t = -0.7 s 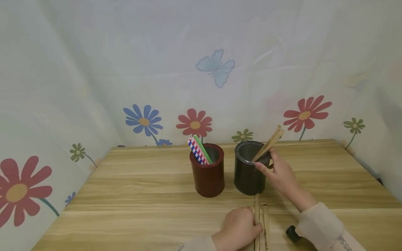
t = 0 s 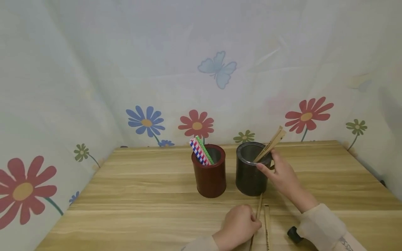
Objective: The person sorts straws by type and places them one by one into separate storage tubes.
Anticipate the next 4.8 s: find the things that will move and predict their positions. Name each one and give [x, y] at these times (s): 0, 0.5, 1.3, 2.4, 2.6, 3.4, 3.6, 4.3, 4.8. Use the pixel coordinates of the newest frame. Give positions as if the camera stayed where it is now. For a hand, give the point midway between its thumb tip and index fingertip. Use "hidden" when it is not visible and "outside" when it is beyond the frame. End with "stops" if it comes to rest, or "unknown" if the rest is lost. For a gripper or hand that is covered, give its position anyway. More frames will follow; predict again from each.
straw in brown paper wrapper: [257, 222] [263, 216] [259, 210] [250, 128] [252, 121] [257, 124] [256, 133] [255, 151] [263, 153]
left hand: [248, 223] [253, 220] [254, 208] [244, 126] [247, 121] [251, 123] [250, 130] [250, 150] [250, 155]

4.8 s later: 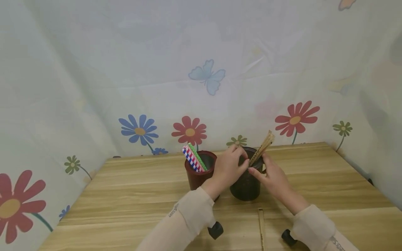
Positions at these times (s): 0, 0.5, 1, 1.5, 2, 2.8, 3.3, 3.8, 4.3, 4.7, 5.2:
straw in brown paper wrapper: [263, 235] [263, 235] [263, 235] [263, 235] [263, 235] [259, 234] [258, 233] [260, 235] [262, 232] [259, 222] [243, 204]
left hand: [242, 159] [244, 163] [244, 188] [254, 220] [259, 236] [256, 235] [254, 235] [252, 238] [255, 232] [252, 221] [239, 194]

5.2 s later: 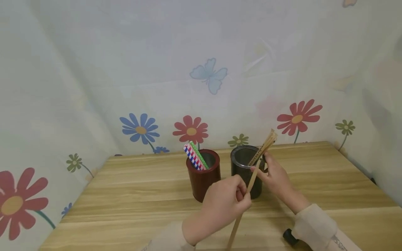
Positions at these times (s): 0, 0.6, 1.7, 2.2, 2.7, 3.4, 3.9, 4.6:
straw in brown paper wrapper: [244, 202] [240, 150] [243, 136] [248, 152] [257, 156] [259, 155] hidden hidden
left hand: [241, 193] [236, 145] [238, 131] [244, 148] [246, 156] [247, 158] [244, 160] unknown

